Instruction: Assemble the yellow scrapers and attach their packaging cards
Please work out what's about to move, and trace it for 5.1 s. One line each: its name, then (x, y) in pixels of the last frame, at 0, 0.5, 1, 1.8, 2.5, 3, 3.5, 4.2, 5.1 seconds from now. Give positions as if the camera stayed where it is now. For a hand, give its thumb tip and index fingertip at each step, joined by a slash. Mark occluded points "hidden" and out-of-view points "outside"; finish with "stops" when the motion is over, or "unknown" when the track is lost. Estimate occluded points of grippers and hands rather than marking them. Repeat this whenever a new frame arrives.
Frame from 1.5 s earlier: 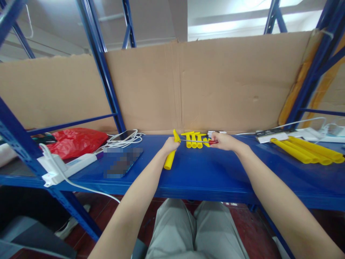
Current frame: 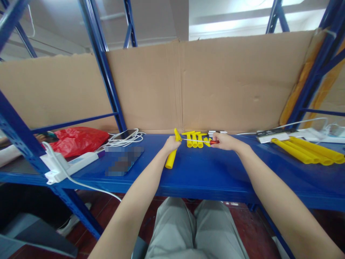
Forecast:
yellow plastic scraper: (174, 150) (175, 150) (175, 150) (175, 150) (176, 150) (176, 146) (184, 146) (190, 144) (193, 144)
red-handled screwdriver: (210, 142) (211, 142) (211, 143) (212, 143) (213, 149) (216, 150) stops
left hand: (179, 143)/(181, 142) (180, 144)/(182, 143) (180, 144)/(182, 143) (181, 144)/(183, 143) (181, 144)/(180, 139) (180, 144)/(185, 136) (186, 147)/(192, 141) (189, 147)/(197, 143) (192, 147)/(201, 142)
right hand: (211, 146)/(213, 143) (213, 146)/(215, 142) (213, 147)/(214, 144) (212, 145)/(215, 148) (213, 152)/(220, 151) (220, 150)/(221, 150) (224, 144)/(222, 144) (221, 144)/(218, 144) (224, 146)/(225, 148)

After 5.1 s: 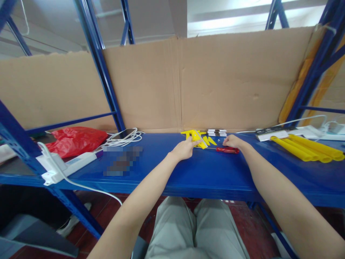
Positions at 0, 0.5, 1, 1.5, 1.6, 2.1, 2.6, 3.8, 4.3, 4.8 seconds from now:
yellow plastic scraper: (192, 142) (194, 142) (195, 142) (193, 140) (193, 140) (194, 139) (193, 140) (192, 139) (192, 138) (184, 144)
left hand: (192, 146)/(201, 141) (192, 146)/(201, 141) (193, 146)/(202, 141) (190, 145)/(198, 139) (189, 145)/(198, 139) (190, 144)/(198, 138) (190, 145)/(198, 139) (190, 144)/(197, 136) (192, 141)/(199, 134) (192, 135)/(190, 126)
right hand: (223, 144)/(225, 147) (223, 144)/(224, 148) (218, 137)/(216, 139) (203, 139)/(204, 142) (203, 139)/(203, 142) (202, 139)/(202, 142) (201, 139)/(201, 143) (202, 136)/(201, 133) (211, 133)/(207, 133) unknown

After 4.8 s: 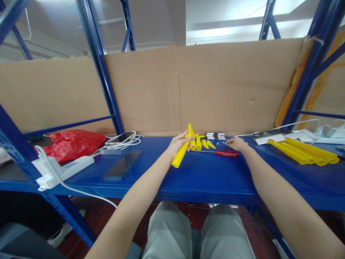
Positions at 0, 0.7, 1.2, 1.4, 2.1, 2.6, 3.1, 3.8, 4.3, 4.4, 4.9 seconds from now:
yellow plastic scraper: (184, 147) (186, 149) (186, 150) (186, 150) (186, 151) (186, 151) (187, 151) (188, 152) stops
left hand: (191, 138)/(189, 129) (193, 141)/(192, 133) (194, 142)/(192, 133) (193, 142)/(193, 133) (194, 143)/(195, 137) (194, 144)/(194, 136) (195, 144)/(195, 137) (198, 147)/(198, 140) (197, 147)/(200, 140) stops

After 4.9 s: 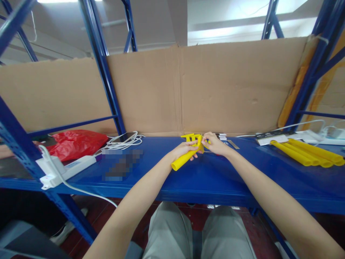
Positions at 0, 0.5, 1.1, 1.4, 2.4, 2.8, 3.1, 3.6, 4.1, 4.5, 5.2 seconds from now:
yellow plastic scraper: (189, 154) (188, 153) (189, 154) (187, 150) (180, 146) (179, 148) (180, 148) (180, 149) (180, 149) (180, 149) (178, 150)
red-handled screwdriver: (216, 153) (216, 153) (216, 153) (216, 153) (218, 147) (219, 140) (219, 140) (219, 140) (219, 140) (220, 140) (216, 142)
left hand: (199, 148)/(201, 142) (199, 147)/(201, 141) (200, 146)/(202, 139) (195, 141)/(196, 133) (184, 138)/(183, 131) (185, 138)/(183, 132) (187, 140)/(184, 133) (186, 141)/(184, 134) (187, 140)/(185, 134) (187, 141)/(184, 134) (186, 143)/(182, 134)
right hand: (203, 141)/(204, 144) (202, 139)/(202, 139) (201, 138)/(199, 139) (205, 135)/(204, 138) (221, 150)/(222, 148) (222, 144)/(224, 141) (223, 144)/(224, 142) (223, 144)/(224, 142) (222, 145)/(224, 142) (221, 144)/(224, 142) (214, 146)/(220, 148)

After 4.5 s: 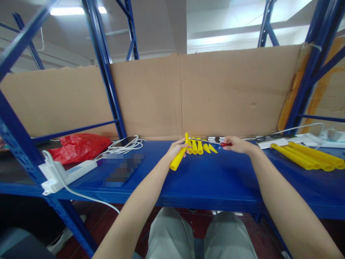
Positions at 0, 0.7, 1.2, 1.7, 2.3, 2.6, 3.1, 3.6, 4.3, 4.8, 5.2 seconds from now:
red-handled screwdriver: (220, 144) (216, 146) (214, 145) (211, 147) stops
left hand: (187, 145)/(184, 137) (186, 147)/(183, 138) (184, 148)/(180, 140) stops
right hand: (222, 148)/(225, 146) (215, 150)/(221, 151) (214, 148)/(219, 150) (212, 149)/(214, 149) (213, 150)/(215, 150) (211, 149)/(214, 151) (211, 148)/(214, 150) (212, 147)/(215, 149) (211, 149)/(213, 148) (211, 148)/(214, 150) (212, 151)/(214, 147)

